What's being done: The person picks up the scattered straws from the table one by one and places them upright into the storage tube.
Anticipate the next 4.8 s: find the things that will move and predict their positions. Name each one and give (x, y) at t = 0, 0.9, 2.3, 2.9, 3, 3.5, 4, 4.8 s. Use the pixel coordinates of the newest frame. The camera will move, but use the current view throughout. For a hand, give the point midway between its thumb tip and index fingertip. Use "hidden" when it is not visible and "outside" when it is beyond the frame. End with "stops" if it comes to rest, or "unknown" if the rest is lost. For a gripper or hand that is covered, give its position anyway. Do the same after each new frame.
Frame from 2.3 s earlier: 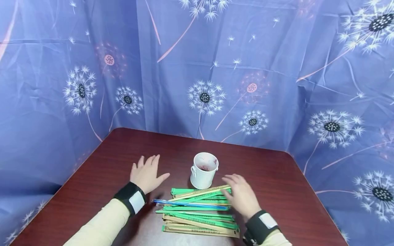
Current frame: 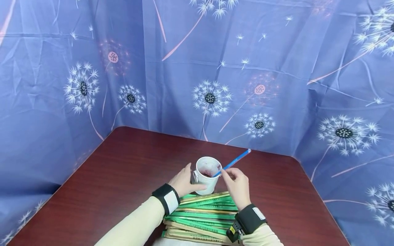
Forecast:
blue straw: (231, 163) (227, 156) stops
tan paper-wrapped straw: (204, 197) (211, 199) (251, 157) (232, 164) (231, 165) (229, 163) (228, 159) (228, 159)
yellow straw: (204, 199) (204, 199) (218, 195) (215, 196) (215, 198) (213, 197) (221, 177) (233, 170)
left hand: (201, 176) (197, 202) (200, 196) (194, 199) (193, 200) (189, 200) (200, 190) (199, 200)
right hand: (225, 170) (225, 190) (258, 155) (233, 164) (232, 166) (231, 166) (252, 162) (248, 159)

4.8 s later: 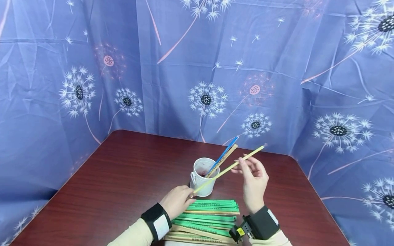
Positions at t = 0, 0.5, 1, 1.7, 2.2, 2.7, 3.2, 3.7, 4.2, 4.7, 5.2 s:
yellow straw: (228, 169) (239, 160) (228, 164) (222, 159) stops
green paper-wrapped straw: (212, 202) (212, 202) (210, 200) (213, 191) (220, 178) (234, 169) (239, 165) (225, 169) (226, 167) stops
green paper-wrapped straw: hidden hidden hidden (210, 200) (210, 200) (210, 200) (210, 200) (210, 201) (208, 191) (220, 179) (225, 171)
left hand: (197, 201) (192, 215) (190, 218) (196, 197) (200, 193) (197, 199) (188, 211) (190, 207) (193, 196) (197, 190) (197, 194)
right hand: (244, 158) (253, 157) (235, 163) (232, 169) (223, 175) (247, 158) (249, 160) (228, 167) (234, 166) (230, 175) (238, 165)

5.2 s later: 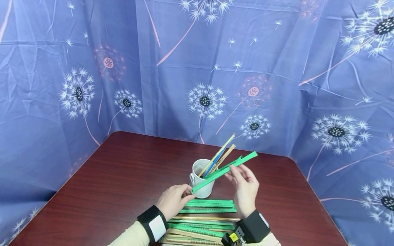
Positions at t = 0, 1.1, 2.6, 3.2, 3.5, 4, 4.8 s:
green paper-wrapped straw: hidden (208, 204) (222, 176) (235, 167) (227, 169) (222, 172) (224, 174)
green paper-wrapped straw: hidden hidden hidden (208, 204) (208, 204) (207, 204) (213, 185)
left hand: (196, 195) (188, 210) (196, 194) (188, 212) (187, 214) (191, 211) (193, 194)
right hand: (236, 166) (225, 170) (231, 172) (246, 165) (235, 168) (224, 171) (227, 178)

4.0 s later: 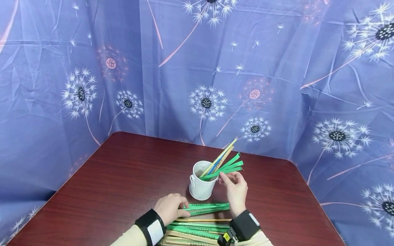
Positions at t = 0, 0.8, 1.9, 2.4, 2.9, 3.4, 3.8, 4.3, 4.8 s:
green paper-wrapped straw: (207, 206) (214, 187) (242, 173) (237, 173) (224, 174) (224, 175) (224, 175) hidden hidden
green paper-wrapped straw: hidden (204, 206) (206, 207) (207, 212) (206, 202) (207, 198) (214, 188) (226, 180) (226, 177)
left hand: (191, 213) (194, 196) (185, 210) (184, 212) (188, 207) (187, 200) (191, 196) (192, 204) (186, 219)
right hand: (225, 173) (228, 180) (262, 169) (253, 169) (228, 174) (230, 178) (231, 181) (235, 178) unknown

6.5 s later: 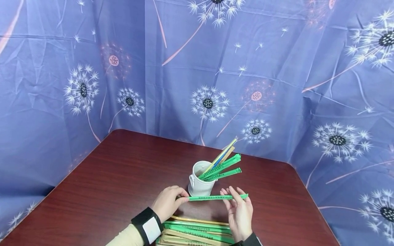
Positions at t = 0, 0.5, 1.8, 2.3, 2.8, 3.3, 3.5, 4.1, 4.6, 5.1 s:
green paper-wrapped straw: (217, 197) (217, 191) (225, 175) (224, 175) (224, 175) (224, 175) (224, 175) hidden hidden hidden
orange straw: (201, 221) (201, 221) (206, 207) (216, 189) (217, 188) (245, 179) (249, 178) (229, 175) (230, 179) (225, 176)
light green straw in clear wrapper: hidden hidden (199, 225) (199, 225) (199, 225) (203, 226) (204, 226) (205, 213) (207, 195) (208, 191)
left hand: (191, 199) (192, 203) (184, 209) (191, 198) (191, 204) (180, 227) (180, 226) (183, 212) (185, 201) (189, 198)
right hand: (236, 187) (236, 186) (229, 175) (234, 182) (233, 182) (264, 177) (265, 177) (233, 174) (237, 180) (228, 184)

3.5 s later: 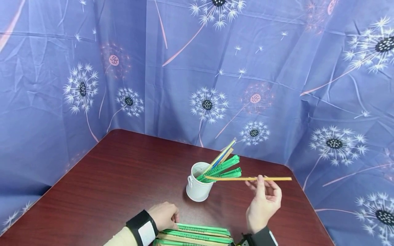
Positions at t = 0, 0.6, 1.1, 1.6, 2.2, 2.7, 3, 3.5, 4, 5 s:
orange straw: (248, 179) (228, 176) (229, 180) (225, 177) (225, 177) (225, 177) (225, 177) (221, 183) (222, 184) (227, 180)
light green straw in clear wrapper: (202, 228) (203, 214) (206, 196) (207, 192) (228, 179) (241, 179) (228, 177) stops
green paper-wrapped straw: hidden (198, 229) (198, 229) (198, 229) (198, 229) (202, 230) (203, 228) (204, 213) (206, 199) (231, 183)
left hand: (178, 227) (181, 213) (184, 202) (188, 199) (184, 204) (177, 233) (179, 228) (183, 213) (188, 203) (185, 204)
right hand: (264, 179) (232, 176) (235, 181) (226, 185) (256, 176) (261, 176) (243, 178) (237, 178) (241, 187) (246, 184)

